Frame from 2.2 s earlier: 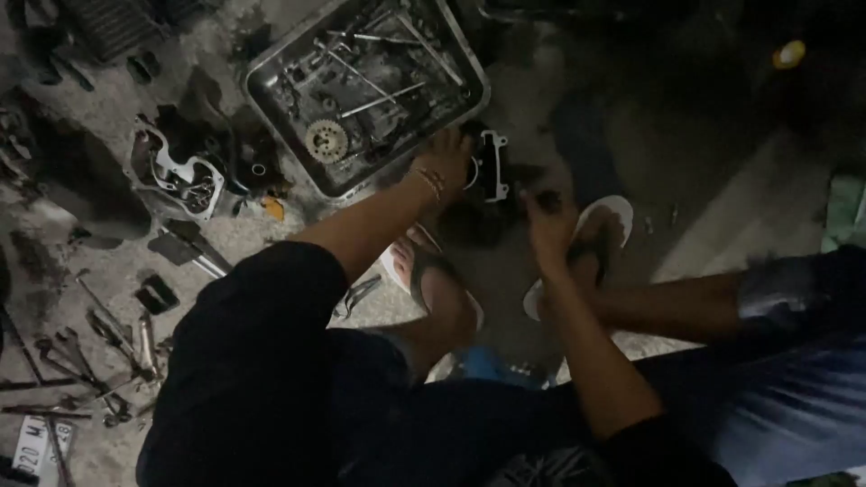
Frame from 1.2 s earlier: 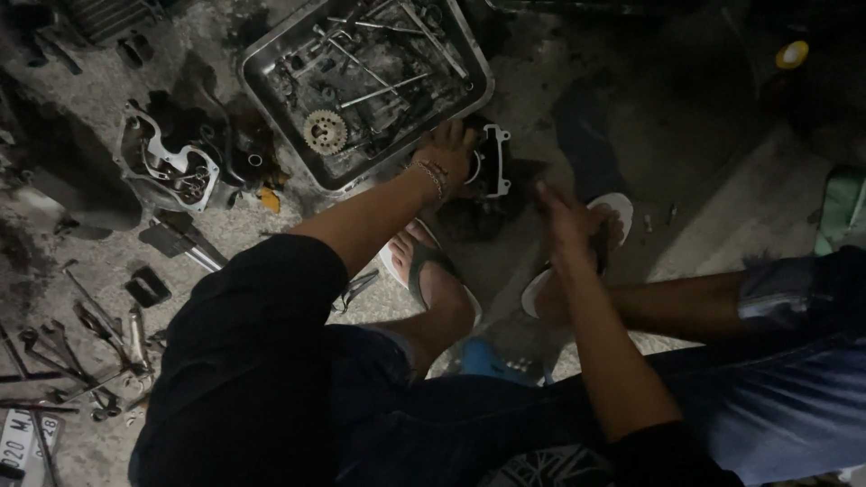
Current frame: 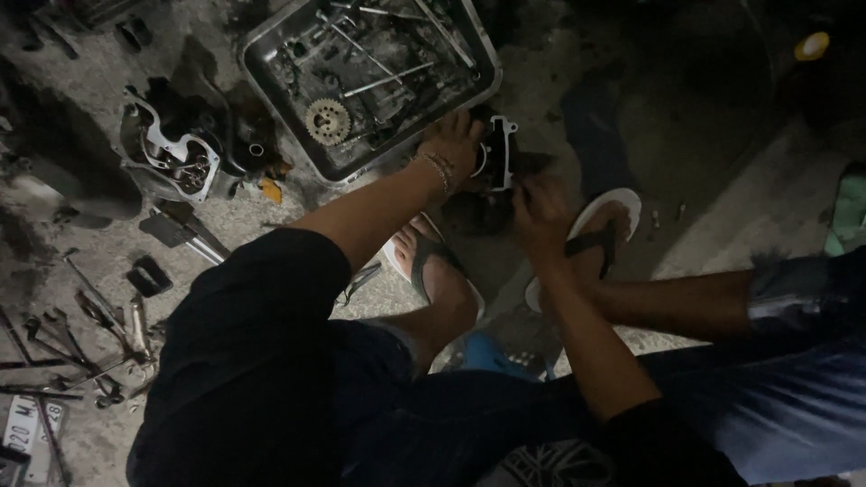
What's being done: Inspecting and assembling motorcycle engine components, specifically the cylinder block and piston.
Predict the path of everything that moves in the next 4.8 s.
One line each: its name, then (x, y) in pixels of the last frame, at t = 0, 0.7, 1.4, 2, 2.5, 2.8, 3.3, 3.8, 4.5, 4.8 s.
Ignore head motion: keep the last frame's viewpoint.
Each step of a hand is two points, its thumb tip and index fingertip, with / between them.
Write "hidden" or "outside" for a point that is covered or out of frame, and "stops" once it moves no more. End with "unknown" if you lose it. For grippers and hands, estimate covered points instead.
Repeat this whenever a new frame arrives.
small dark scraping tool: (522, 188) (525, 187) (522, 187) (521, 185) (521, 180) (519, 184) (529, 177) (523, 180) (514, 172) (514, 180)
left hand: (473, 179)/(469, 128) (475, 147)/(471, 130) (474, 152)/(472, 129) (465, 168)/(468, 119) (468, 147)/(467, 118) (471, 142)/(467, 120) (448, 115)/(470, 88) (471, 168)/(463, 121) (468, 177)/(464, 124) (475, 143)/(468, 125)
right hand: (517, 184)/(522, 182) (516, 182)/(520, 177) (514, 183)/(517, 178) (511, 184)/(519, 181) (512, 179)/(515, 174) (508, 178)/(517, 185) (510, 175)/(510, 170) (505, 173)/(513, 173) (510, 190)/(512, 174) (505, 196)/(508, 185)

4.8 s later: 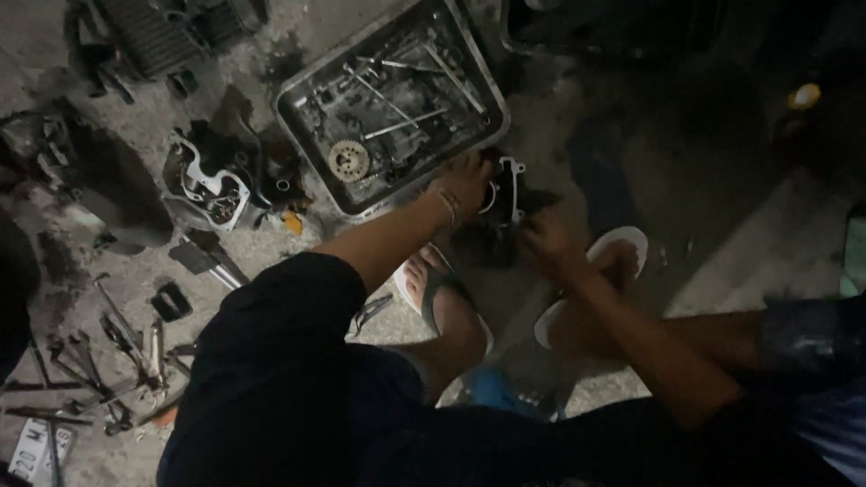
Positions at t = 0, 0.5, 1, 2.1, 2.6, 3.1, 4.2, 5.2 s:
black engine cylinder block: (499, 189) (499, 187) (517, 197) (489, 193) (489, 193) (489, 193) (515, 183) hidden
small dark scraping tool: (526, 223) (547, 231) (572, 241) (572, 241) hidden hidden hidden hidden
dark blue cloth: (601, 172) (601, 172) (603, 176) (593, 122) stops
left hand: (488, 188)/(481, 172) (483, 215)/(481, 163) (512, 234)/(489, 174) (444, 133)/(439, 121) unknown
right hand: (516, 238)/(520, 228) (530, 223)/(530, 217) (586, 227)/(622, 220) (708, 197)/(734, 192) (618, 273)/(611, 273) (433, 255)/(428, 228) (531, 257)/(560, 236) (673, 225)/(685, 185)

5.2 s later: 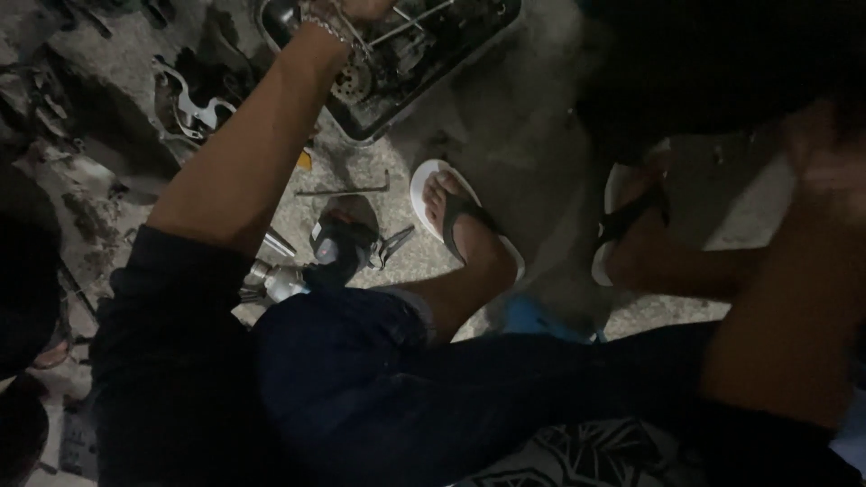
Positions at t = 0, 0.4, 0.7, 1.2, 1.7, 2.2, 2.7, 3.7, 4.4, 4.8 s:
black engine cylinder block: hidden hidden outside (537, 95) (517, 130) (515, 130) (499, 124) (522, 121) (516, 118) (511, 118)
small dark scraping tool: hidden hidden hidden (587, 130) (595, 137) (569, 108) (553, 104) (556, 103) (561, 113) (537, 99)
left hand: (435, 43)/outside (429, 19)/outside outside (502, 163)/(497, 77) (475, 169)/(479, 109) (476, 181)/(452, 58) (487, 176)/(468, 60) (534, 128)/(517, 108) stops
right hand: (733, 130)/(752, 76) (839, 107)/(832, 52) (585, 119)/(586, 104) (577, 138)/(593, 129) (579, 132)/(582, 132) (554, 108)/(559, 96) (542, 107)/(546, 87) (530, 108)/(540, 104) (540, 109)/(541, 112) (530, 102)/(534, 101)

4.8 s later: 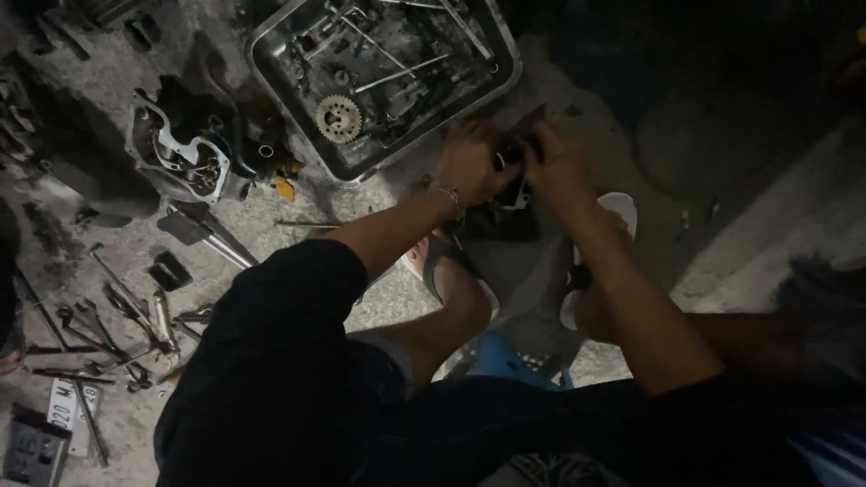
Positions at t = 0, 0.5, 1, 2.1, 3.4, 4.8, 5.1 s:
black engine cylinder block: (509, 173) (505, 179) (500, 175) (507, 176) (501, 162) (477, 162) (482, 159)
small dark scraping tool: (532, 146) (530, 149) (523, 150) (561, 131) (582, 164) (515, 142) (526, 141)
left hand: (524, 167)/(504, 148) (519, 165)/(501, 156) (517, 167)/(495, 146) (499, 202)/(488, 95) (468, 176)/(459, 179) (508, 189)/(470, 184) (522, 191)/(482, 183)
right hand: (523, 145)/(527, 142) (519, 148)/(515, 145) (523, 149)/(522, 139) (546, 133)/(546, 125) (571, 161)/(573, 155) (495, 163)/(505, 134) (512, 167)/(513, 142)

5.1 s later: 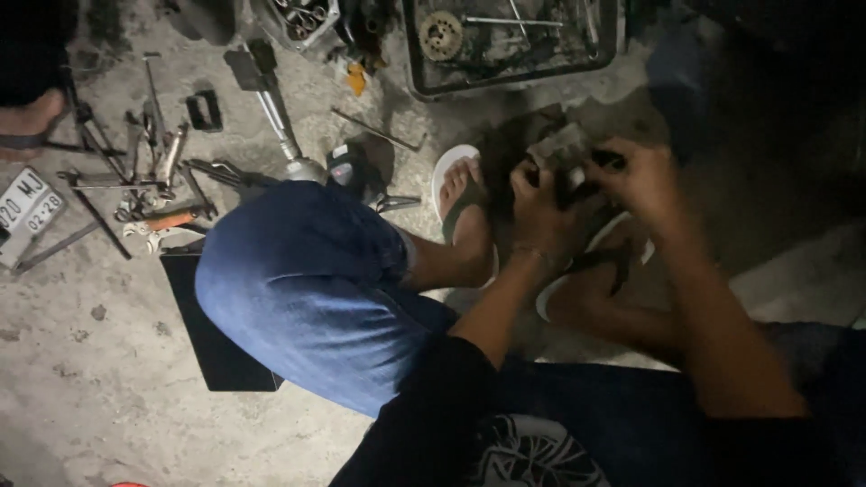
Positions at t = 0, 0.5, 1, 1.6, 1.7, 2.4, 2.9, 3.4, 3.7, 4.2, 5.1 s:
black engine cylinder block: (562, 157) (557, 165) (561, 165) (564, 163) (569, 160) (577, 170) (549, 177) (566, 167) stops
small dark scraping tool: (608, 160) (593, 176) (595, 179) (618, 177) (620, 171) (628, 199) (614, 184) (603, 203) (608, 206) (604, 209) (596, 198)
left hand: (583, 202)/(552, 177) (578, 208)/(551, 180) (581, 208)/(547, 172) (580, 197)/(522, 137) (585, 200)/(529, 142) (587, 209)/(552, 122) (545, 211)/(530, 140) (568, 208)/(531, 144) (569, 214)/(528, 145) (571, 203)/(541, 143) (565, 184)/(567, 164)
right hand: (584, 176)/(594, 156) (569, 180)/(587, 166) (575, 182)/(590, 170) (610, 176)/(604, 150) (613, 175)/(607, 151) (621, 225)/(634, 198) (606, 173)/(624, 164) (587, 194)/(592, 188) (596, 195)/(597, 186) (589, 196)/(592, 191) (587, 188)/(590, 181)

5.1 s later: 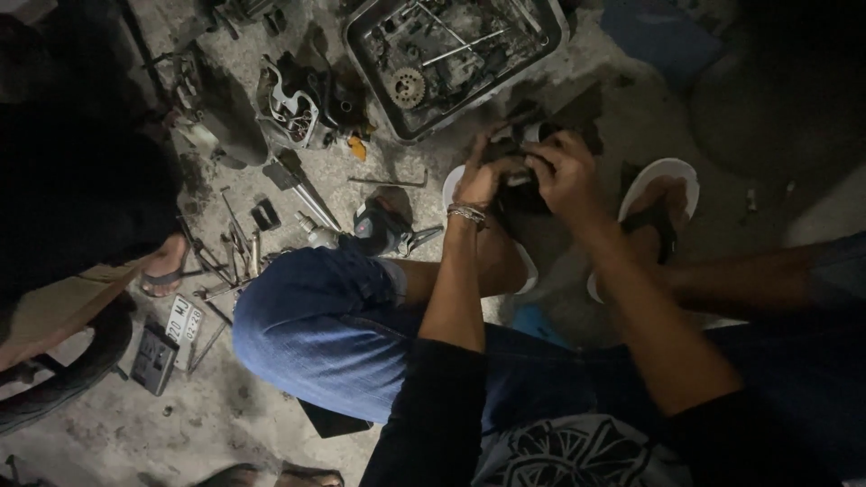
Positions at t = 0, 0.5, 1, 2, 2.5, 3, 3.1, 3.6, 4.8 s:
black engine cylinder block: (521, 146) (524, 154) (513, 152) (519, 150) (516, 149) (519, 152) (519, 149) (519, 150) (506, 163)
small dark scraping tool: (540, 162) hidden hidden hidden hidden hidden hidden (549, 141) hidden
left hand: (518, 160)/(519, 141) (523, 152)/(504, 129) (520, 156)/(501, 128) (518, 150)/(500, 132) (524, 149)/(499, 130) (524, 148)/(494, 131) (523, 150)/(493, 132) (522, 151)/(496, 133) (493, 155)/(489, 146)
right hand: (527, 158)/(527, 150) (523, 167)/(520, 154) (520, 163)/(513, 152) (512, 169)/(518, 155) (522, 159)/(524, 148) (523, 143)/(530, 141) (521, 140)/(532, 140) (536, 133)/(544, 133) (503, 151)/(513, 150)

